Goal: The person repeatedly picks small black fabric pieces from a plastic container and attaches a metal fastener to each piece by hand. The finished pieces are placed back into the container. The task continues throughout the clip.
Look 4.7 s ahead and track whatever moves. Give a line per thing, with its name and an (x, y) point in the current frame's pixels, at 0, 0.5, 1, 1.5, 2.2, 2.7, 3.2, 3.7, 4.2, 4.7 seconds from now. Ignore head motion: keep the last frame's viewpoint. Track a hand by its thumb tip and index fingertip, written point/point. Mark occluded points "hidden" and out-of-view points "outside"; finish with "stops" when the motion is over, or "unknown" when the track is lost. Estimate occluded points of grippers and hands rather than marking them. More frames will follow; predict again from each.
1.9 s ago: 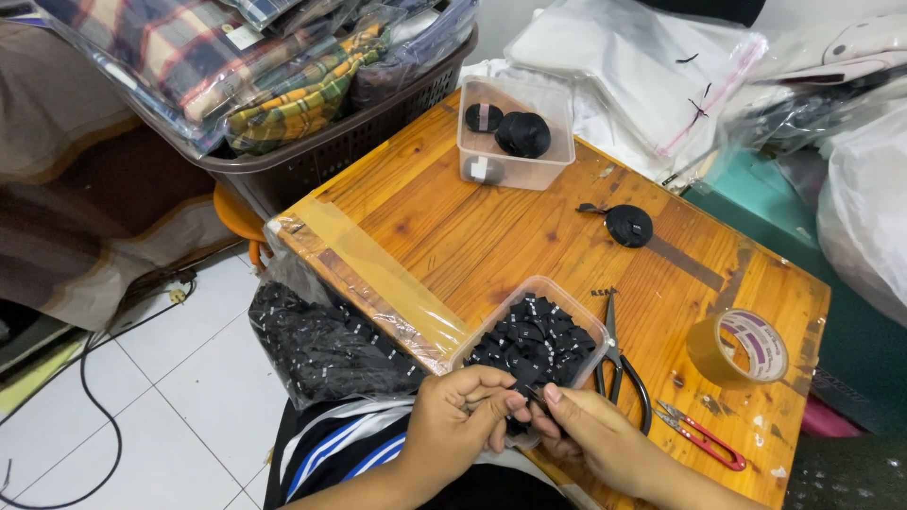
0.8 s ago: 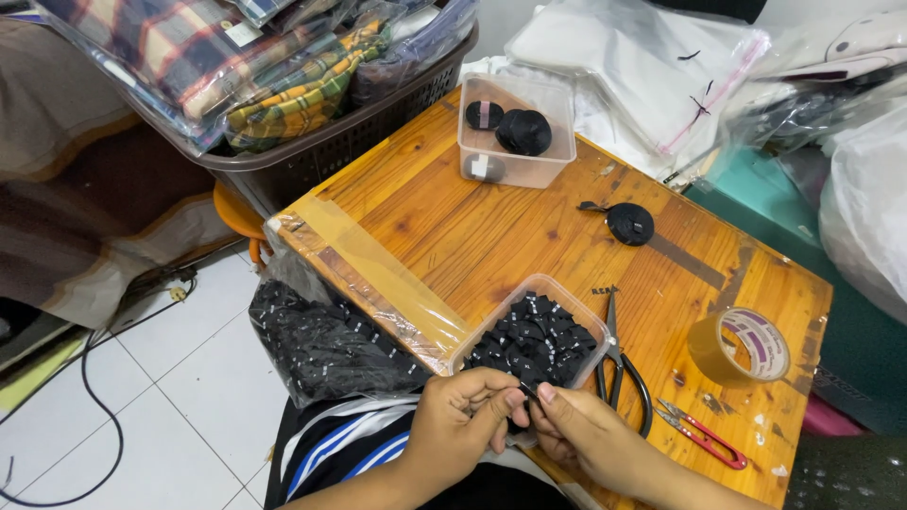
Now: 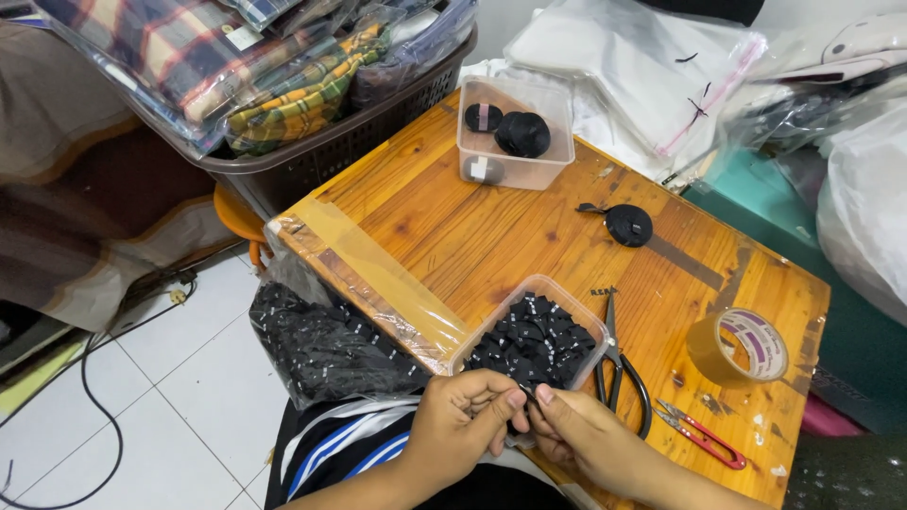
black thread snips: (541, 405) (544, 408) (540, 409) (544, 399) (563, 399) (606, 365) (603, 381) (603, 377) (593, 383) (592, 383)
black fabric label strip: (522, 390) (518, 388) (518, 391) (522, 391) (516, 382) (541, 394) (538, 392) (534, 392) (530, 401) (532, 400)
left hand: (523, 395)/(522, 419) (519, 389)/(518, 422) (521, 392)/(517, 427) (520, 395)/(524, 389) (510, 385)/(516, 387) (529, 409)/(534, 418) (533, 399)/(533, 393) (520, 391)/(529, 402) stops
right hand: (540, 389)/(563, 436) (542, 386)/(560, 438) (538, 388)/(564, 437) (548, 376)/(563, 430) (562, 380)/(559, 424) (555, 377)/(556, 378) (544, 393)/(549, 392) (549, 385)/(551, 391) (540, 390)/(537, 399) (542, 386)/(537, 395)

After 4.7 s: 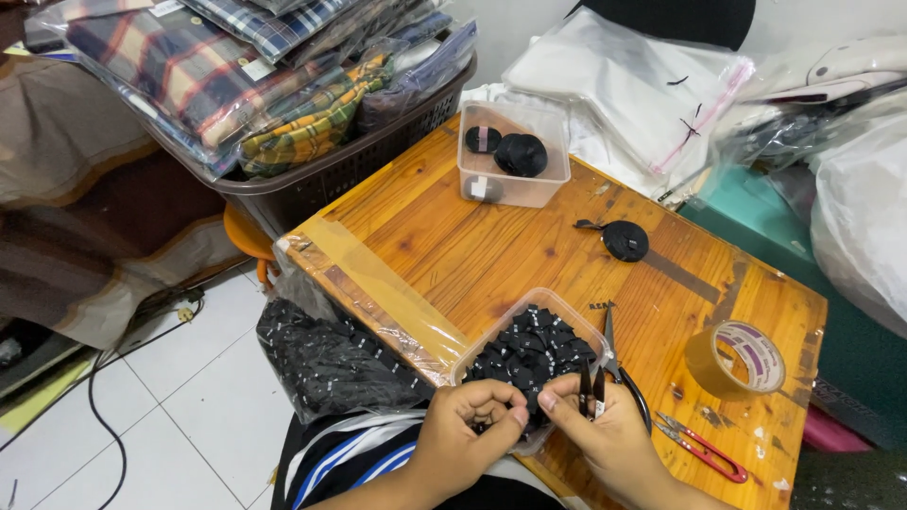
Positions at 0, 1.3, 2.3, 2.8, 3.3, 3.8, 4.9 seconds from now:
black thread snips: (591, 394) (590, 388) (607, 369) (555, 421) (558, 418) (552, 415) (551, 414)
left hand: (526, 411)/(526, 416) (517, 416)/(515, 393) (518, 405)/(521, 402) (515, 400)/(517, 392) (520, 404)/(531, 391) stops
right hand: (542, 397)/(537, 406) (536, 394)/(533, 400) (582, 366)/(563, 382) (553, 384)/(547, 440) (553, 380)/(556, 439) stops

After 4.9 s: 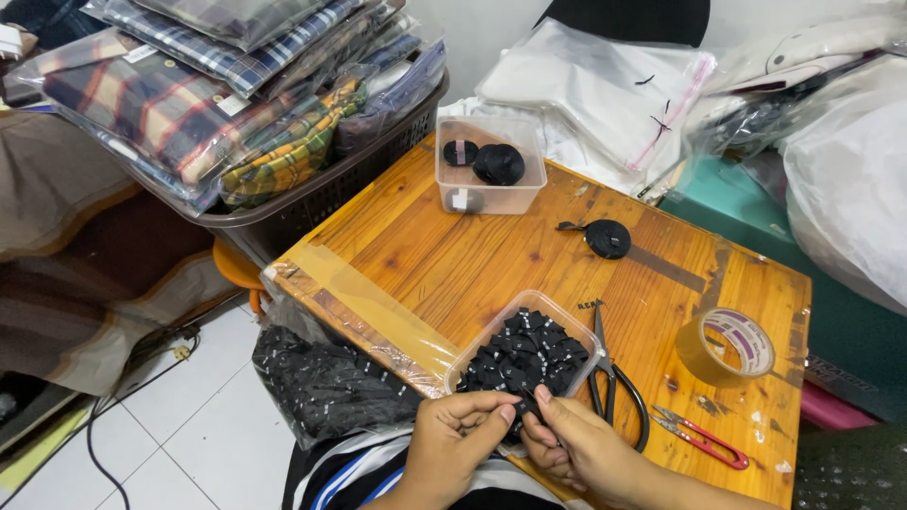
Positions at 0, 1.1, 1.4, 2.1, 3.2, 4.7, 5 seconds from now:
black thread snips: (543, 418) (583, 384) (585, 374) (541, 422) (537, 424) (537, 417) (562, 400)
black fabric label strip: (520, 407) (524, 402) (526, 397) (505, 392) (505, 396) (507, 402) (516, 420)
left hand: (512, 412)/(523, 401) (514, 416)/(515, 412) (515, 416)/(520, 416) (503, 403)/(510, 399) (507, 406)/(511, 407) (507, 408)/(511, 410) (514, 416)/(514, 423)
right hand: (536, 387)/(552, 443) (537, 392)/(536, 390) (545, 382)/(544, 384) (530, 400)/(539, 441) (528, 397)/(543, 443) (528, 389)/(540, 439) (521, 416)/(527, 421)

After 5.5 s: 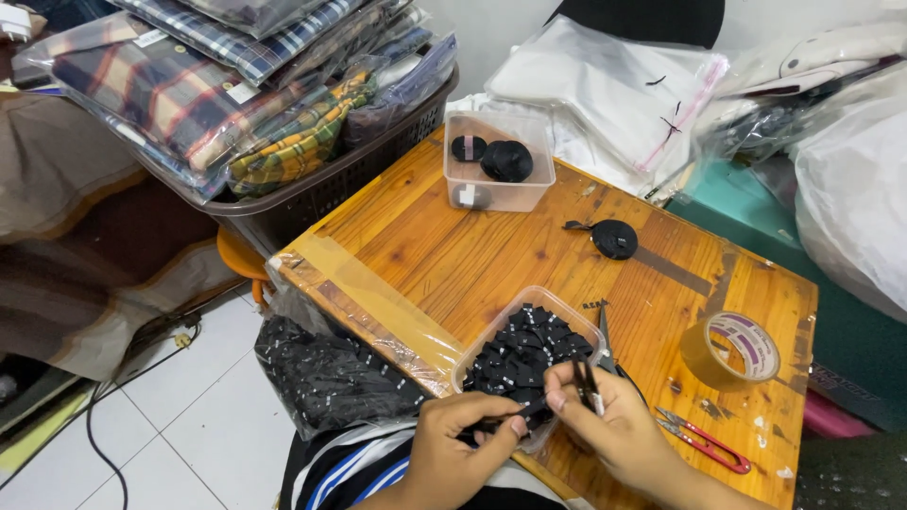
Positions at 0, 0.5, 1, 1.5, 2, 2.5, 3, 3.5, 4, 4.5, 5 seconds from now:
black thread snips: (588, 388) (581, 399) (547, 422) (542, 420) (541, 419) (540, 419) (579, 390) (567, 400) (646, 347) (569, 395) (631, 343)
black fabric label strip: (533, 409) (513, 396) (519, 398) (520, 402) (519, 402) (518, 402) (525, 403) (519, 416) (551, 382) (529, 405) (549, 378)
left hand: (523, 419)/(523, 414) (503, 398)/(506, 395) (513, 404)/(517, 405) (516, 408)/(522, 409) (515, 406)/(521, 410) (515, 405)/(519, 408) (517, 409)/(520, 398) (516, 405)/(508, 363) (511, 409)/(517, 393) (525, 422)/(534, 410) (512, 419)/(523, 416)
right hand: (548, 395)/(552, 404) (584, 363)/(548, 415) (542, 393)/(547, 442) (537, 394)/(550, 442) (536, 395)/(556, 444) (537, 397)/(560, 442) (534, 410)/(528, 396) (517, 431)/(510, 406) (616, 336)/(617, 374) (532, 401)/(523, 425) (583, 342)/(576, 350)

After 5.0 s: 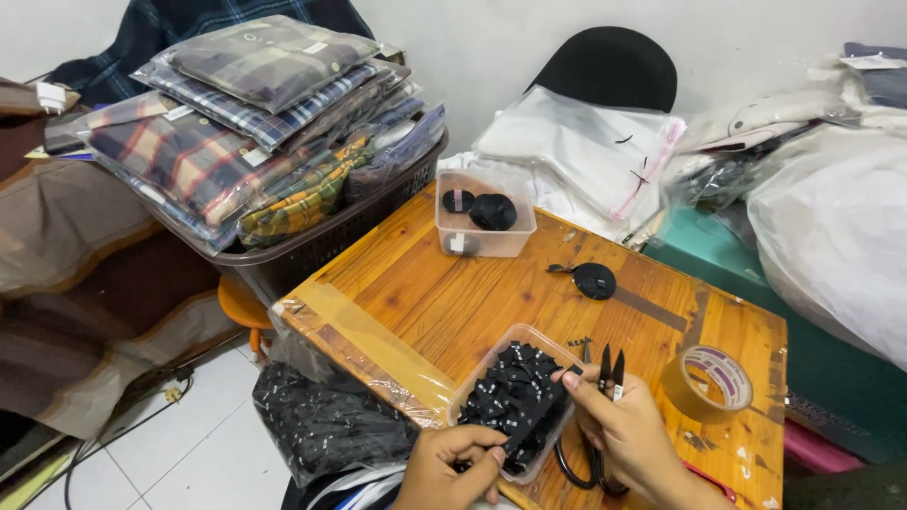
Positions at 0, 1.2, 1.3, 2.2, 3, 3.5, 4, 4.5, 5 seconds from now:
black thread snips: (611, 377) (579, 410) (587, 407) (585, 416) (569, 439) (553, 443) (549, 438) (548, 440) (559, 417)
black fabric label strip: (537, 412) (535, 452) (540, 451) (531, 448) (515, 443) (520, 447) stops
left hand: (503, 452)/(515, 450) (536, 478)/(537, 485) (535, 481)/(535, 484) (538, 490)/(525, 436) (537, 483)/(527, 403) (538, 485)/(536, 406) (533, 478)/(534, 411) (528, 483)/(530, 413) (535, 476)/(530, 395)
right hand: (567, 377)/(562, 385) (533, 429)/(540, 422) (539, 427)/(544, 429) (535, 426)/(534, 431) (555, 423)/(572, 467) (539, 424)/(554, 469) (537, 423)/(541, 469) (531, 426)/(544, 467) (548, 393)/(540, 441)

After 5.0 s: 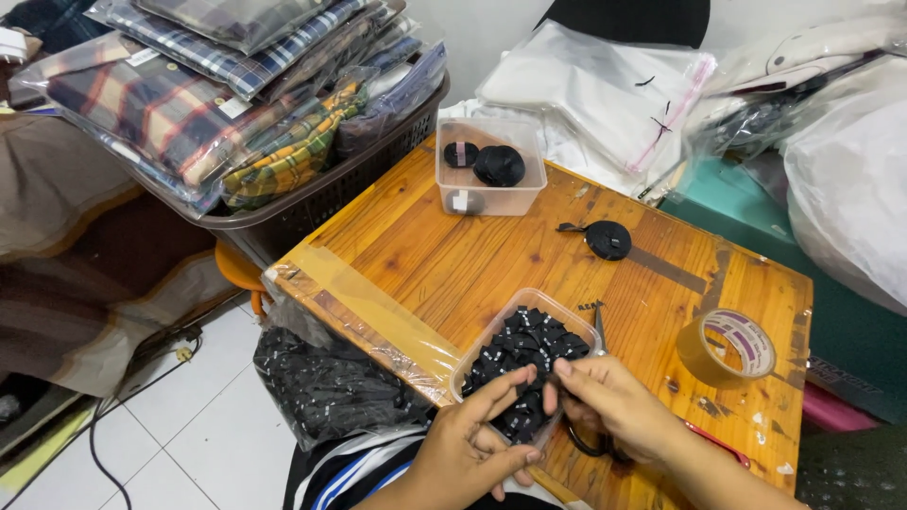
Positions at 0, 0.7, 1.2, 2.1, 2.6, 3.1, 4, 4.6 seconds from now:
black thread snips: (567, 388) (575, 373) (572, 407) (588, 392) (578, 384) (582, 387) (556, 389) (553, 401)
black fabric label strip: (522, 428) (523, 429) (517, 429) (516, 409) (529, 415) stops
left hand: (541, 453)/(536, 367) (538, 458)/(527, 362) (524, 447)/(454, 334) (515, 420)/(520, 414) (530, 434)/(539, 429) (539, 456)/(526, 412) (539, 457)/(531, 389) (543, 457)/(538, 385)
right hand: (556, 363)/(546, 412) (535, 380)/(535, 389) (531, 426)/(505, 390) (545, 389)/(541, 371) (530, 401)/(532, 402) (535, 400)/(540, 407) (553, 373)/(602, 408) (542, 381)/(584, 421)

